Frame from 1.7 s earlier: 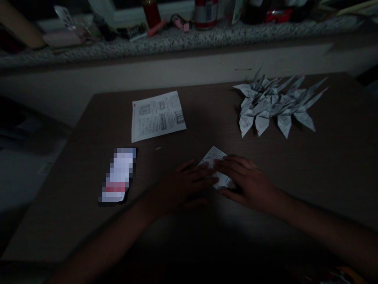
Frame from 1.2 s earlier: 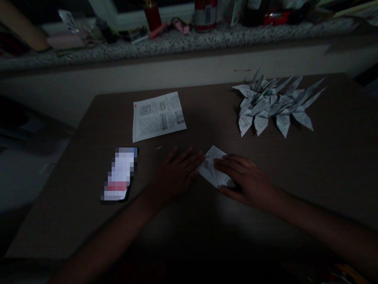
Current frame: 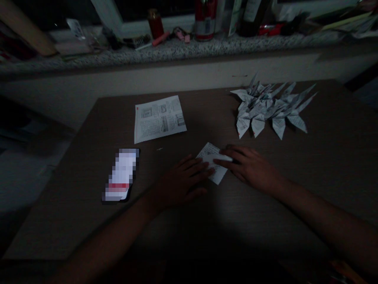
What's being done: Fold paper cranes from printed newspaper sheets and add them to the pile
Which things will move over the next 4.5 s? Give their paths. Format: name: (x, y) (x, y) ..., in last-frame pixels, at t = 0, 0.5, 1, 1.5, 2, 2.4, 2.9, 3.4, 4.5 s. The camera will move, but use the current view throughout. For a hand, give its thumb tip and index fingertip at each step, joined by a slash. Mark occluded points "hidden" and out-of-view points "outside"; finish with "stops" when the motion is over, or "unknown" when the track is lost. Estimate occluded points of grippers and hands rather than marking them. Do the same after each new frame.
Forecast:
left hand: (207, 193)/(214, 173) (214, 196)/(215, 172) (215, 196)/(214, 172) (216, 196)/(214, 172) (214, 194)/(214, 173) (212, 192)/(214, 174) (211, 193)/(213, 175) (208, 189)/(213, 177) (205, 189)/(208, 174)
right hand: (230, 168)/(215, 161) (229, 159)/(227, 159) (223, 147)/(223, 150) (221, 152)/(224, 153) (219, 167)/(222, 168) (219, 170)/(221, 169) (215, 178)/(220, 171) (215, 178)/(219, 172) (219, 179)/(212, 171)

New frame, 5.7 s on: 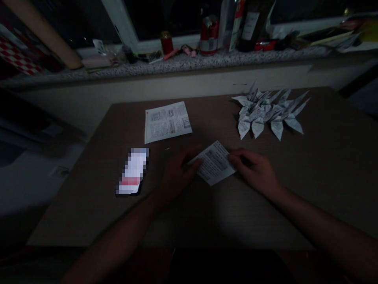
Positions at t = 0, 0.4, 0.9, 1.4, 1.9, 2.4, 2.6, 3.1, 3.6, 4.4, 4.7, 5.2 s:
left hand: (201, 161)/(200, 148) (211, 182)/(215, 167) (210, 184)/(216, 172) (212, 192)/(217, 178) (212, 196)/(217, 185) (212, 196)/(217, 186) (212, 196)/(218, 186) (212, 196)/(220, 181) (212, 195)/(220, 181) (210, 197)/(217, 187) (209, 198)/(216, 188) (211, 201)/(221, 185)
right hand: (230, 157)/(226, 160) (226, 156)/(222, 155) (237, 167)/(227, 162) (229, 163)/(224, 161) (220, 159)/(221, 160) stops

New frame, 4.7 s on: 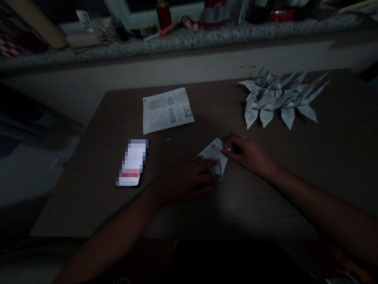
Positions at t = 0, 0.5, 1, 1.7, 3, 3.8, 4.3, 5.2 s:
left hand: (212, 191)/(219, 181) (215, 193)/(225, 177) (214, 190)/(223, 177) (218, 193)/(224, 170) (219, 190)/(225, 171) (217, 185)/(224, 171) (213, 178)/(223, 169) (209, 176)/(223, 169)
right hand: (224, 151)/(226, 150) (223, 150)/(226, 150) (223, 149)/(226, 150) (223, 149)/(226, 150) (222, 151)/(214, 145) (222, 150)/(219, 147) stops

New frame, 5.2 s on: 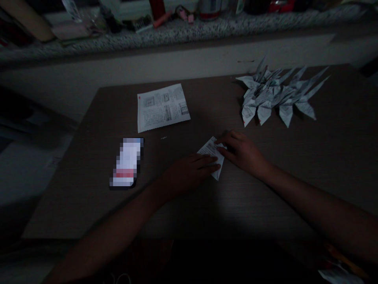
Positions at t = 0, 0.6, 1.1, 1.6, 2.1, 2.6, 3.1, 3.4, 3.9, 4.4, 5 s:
left hand: (205, 175)/(219, 168) (206, 176)/(219, 168) (212, 180)/(221, 169) (211, 179)/(220, 167) (210, 178)/(220, 168) (213, 179)/(219, 166) (210, 176)/(219, 165) (208, 174)/(219, 163) stops
right hand: (219, 149)/(215, 145) (219, 148)/(215, 144) (223, 151)/(216, 145) (230, 175)/(218, 163) (234, 160)/(225, 144) (229, 153)/(228, 152) (224, 151)/(225, 151) (223, 160)/(224, 159) (218, 178)/(220, 176) (222, 170)/(223, 170) (223, 167)/(222, 168)

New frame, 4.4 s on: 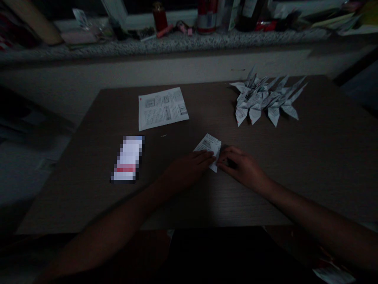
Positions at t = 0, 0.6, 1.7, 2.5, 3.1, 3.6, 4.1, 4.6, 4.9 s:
right hand: (218, 165)/(219, 165) (219, 162)/(218, 163) (219, 159)/(208, 146) (218, 159)/(209, 147) (218, 158)/(208, 146) (220, 148)/(219, 148) (220, 155)/(220, 155) (219, 162)/(218, 162) (218, 168)/(217, 168)

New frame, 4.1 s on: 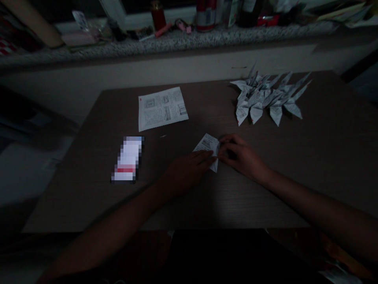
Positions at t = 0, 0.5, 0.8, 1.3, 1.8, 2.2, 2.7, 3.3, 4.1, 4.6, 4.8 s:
left hand: (205, 169)/(216, 159) (206, 169)/(215, 159) (206, 169)/(215, 159) (205, 170)/(216, 159) (206, 170)/(215, 161) (193, 161)/(201, 152) (195, 157)/(198, 155) (207, 148)/(205, 148) (208, 146)/(207, 144) (204, 168)/(210, 156) (205, 169)/(211, 156)
right hand: (220, 156)/(220, 156) (219, 163)/(218, 163) (218, 168)/(218, 169) (222, 158)/(216, 152) (217, 161)/(210, 149) (218, 161)/(212, 149) (220, 162)/(212, 153) (220, 163)/(211, 156) (222, 168)/(212, 164) (223, 171)/(211, 165) (225, 175)/(214, 167)

